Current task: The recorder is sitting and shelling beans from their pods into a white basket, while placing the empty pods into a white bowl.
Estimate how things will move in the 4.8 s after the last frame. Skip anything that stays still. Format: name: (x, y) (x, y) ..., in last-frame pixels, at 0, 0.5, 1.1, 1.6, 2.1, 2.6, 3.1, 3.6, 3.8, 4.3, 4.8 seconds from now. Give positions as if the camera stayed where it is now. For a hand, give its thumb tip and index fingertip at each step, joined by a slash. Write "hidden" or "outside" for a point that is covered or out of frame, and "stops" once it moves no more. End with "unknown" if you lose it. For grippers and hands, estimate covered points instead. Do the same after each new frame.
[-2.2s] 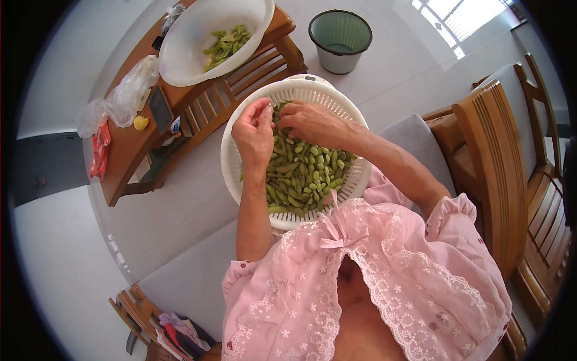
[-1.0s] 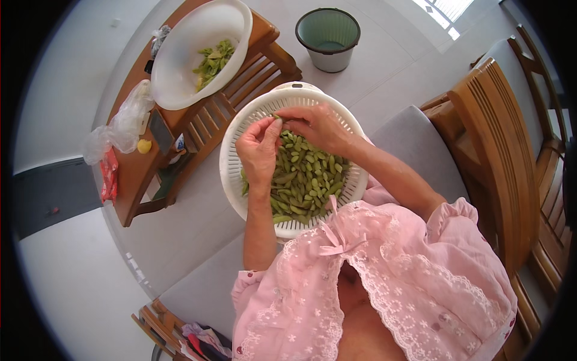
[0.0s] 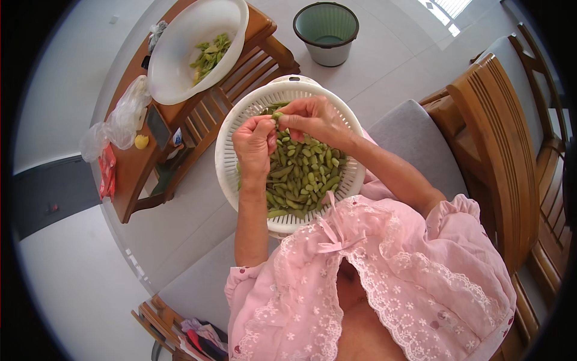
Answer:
green bean pod: (277, 116) (275, 116) (277, 115) (276, 115) (217, 45) hidden hidden hidden hidden hidden hidden
left hand: (270, 119)/(273, 118) (265, 118)/(270, 119) (281, 121)/(273, 108) (274, 120)/(271, 108) (273, 117)/(270, 118) (251, 114)/(244, 109) (267, 127)/(267, 121) (271, 124)/(271, 118) (266, 123)/(267, 117) (257, 124)/(258, 114) (257, 119)/(247, 107)
right hand: (283, 119)/(280, 121) (282, 116)/(271, 113) (287, 116)/(277, 103) (286, 119)/(280, 108) (229, 46)/(228, 39) (284, 144)/(273, 144) (283, 132)/(280, 130) (283, 121)/(282, 128) (280, 123)/(276, 125) (233, 71)/(229, 61) (272, 127)/(265, 114)

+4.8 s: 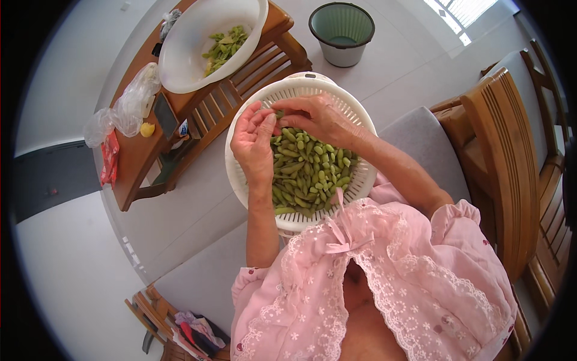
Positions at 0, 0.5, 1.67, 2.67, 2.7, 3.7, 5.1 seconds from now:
green bean pod: (279, 115) (279, 115) (285, 119) (279, 118) (280, 118) (290, 104) hidden
left hand: (270, 115)/(260, 102) (276, 116)/(277, 113) (271, 120)/(273, 118) (269, 120)/(271, 112) (267, 119)/(270, 113) (271, 122)/(273, 112) (273, 121)/(274, 114)
right hand: (285, 123)/(278, 110) (292, 121)/(289, 112) (292, 111)/(294, 122) (290, 121)/(286, 117) (291, 119)/(287, 116) (302, 105)/(303, 92) (299, 126)/(289, 125)

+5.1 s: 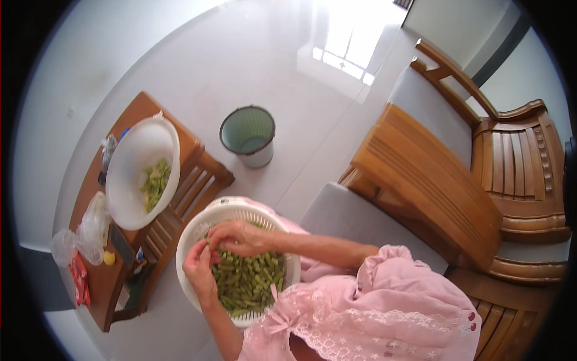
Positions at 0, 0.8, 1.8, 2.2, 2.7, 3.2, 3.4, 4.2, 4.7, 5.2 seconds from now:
green bean pod: (207, 241) (212, 238) (217, 236) (219, 234) (221, 225) (241, 205) (242, 201) (234, 217) stops
left hand: (205, 246)/(205, 240) (209, 241)/(214, 241) (218, 239)/(220, 238) (214, 237)/(218, 237) (211, 227)/(217, 227) (235, 210)/(236, 197) (234, 199)/(232, 189) (232, 218)/(233, 211) stops
right hand: (225, 247)/(216, 249) (221, 245)/(210, 235) (225, 241)/(218, 232) (224, 238)/(222, 237) (227, 221)/(224, 230) (246, 209)/(243, 207) (248, 209)/(242, 205) (243, 218)/(241, 208) (244, 221)/(240, 210) (243, 223)/(239, 210)

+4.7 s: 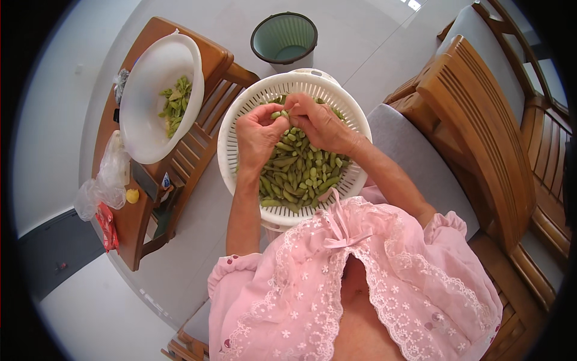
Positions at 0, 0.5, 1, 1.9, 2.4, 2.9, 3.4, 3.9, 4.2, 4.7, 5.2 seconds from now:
green bean pod: (280, 115) (283, 116) (286, 113) (186, 100) hidden hidden hidden hidden hidden hidden hidden
green bean pod: hidden hidden hidden hidden hidden hidden (271, 108) (272, 109) (270, 117) (274, 119) (277, 121)
left hand: (285, 117)/(285, 110) (282, 120)/(284, 112) (276, 115)/(279, 105) (191, 101)/(190, 98) (233, 100)/(228, 91) (238, 107)/(233, 99) (268, 109)/(269, 104) (272, 114)/(276, 111) (271, 122)/(273, 121) (272, 125)/(274, 124) (264, 120)/(264, 128)
right hand: (295, 119)/(292, 107) (296, 121)/(291, 105) (300, 109)/(294, 96) (290, 119)/(286, 113) (272, 137)/(265, 131) (270, 130)/(261, 120) (279, 115)/(274, 111) (284, 117)/(278, 105) (281, 130)/(281, 120) (285, 132)/(283, 123) (283, 116)/(275, 126)

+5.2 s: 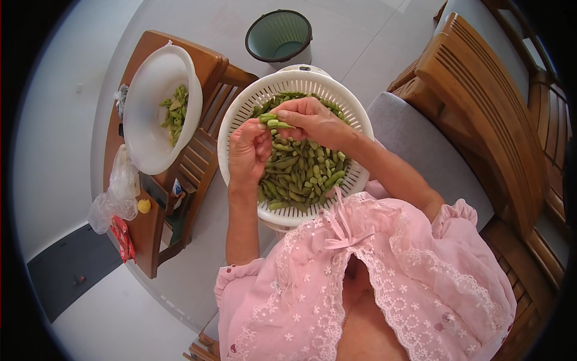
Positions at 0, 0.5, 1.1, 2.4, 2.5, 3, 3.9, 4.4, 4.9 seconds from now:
green bean pod: (273, 121) (267, 116) (276, 117) (273, 109) (268, 112) (264, 111) (263, 110) (273, 111) (280, 117)
left hand: (260, 121)/(261, 129) (263, 119)/(264, 126) (272, 116)/(269, 107) (281, 118)/(285, 119) (276, 117)/(282, 120) (270, 119)/(273, 121) (264, 119)/(264, 121) (275, 120)/(273, 110) (275, 121)/(274, 113)
right hand: (279, 115)/(272, 126) (278, 118)/(277, 124) (283, 112)/(288, 125) (285, 106)/(282, 105) (284, 112)/(277, 108) (284, 125)/(276, 111) (280, 113)/(279, 119) (284, 109)/(285, 117) (282, 114)/(287, 112)

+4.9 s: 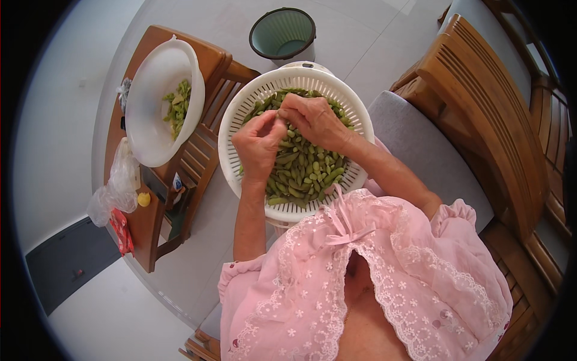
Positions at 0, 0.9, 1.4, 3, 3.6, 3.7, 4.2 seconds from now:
green bean pod: (280, 115) (278, 102) (173, 114) hidden hidden hidden hidden
green bean pod: hidden hidden hidden (261, 115) (265, 101) (279, 85) (281, 96)
left hand: (276, 119)/(275, 111) (266, 108)/(264, 102) (177, 115)/(180, 106) outside unknown
right hand: (283, 112)/(288, 110) (295, 91)/(288, 89) (291, 99)/(286, 88) (279, 114)/(275, 111) (283, 107)/(277, 103) (292, 93)/(287, 88) (287, 104)/(284, 92)

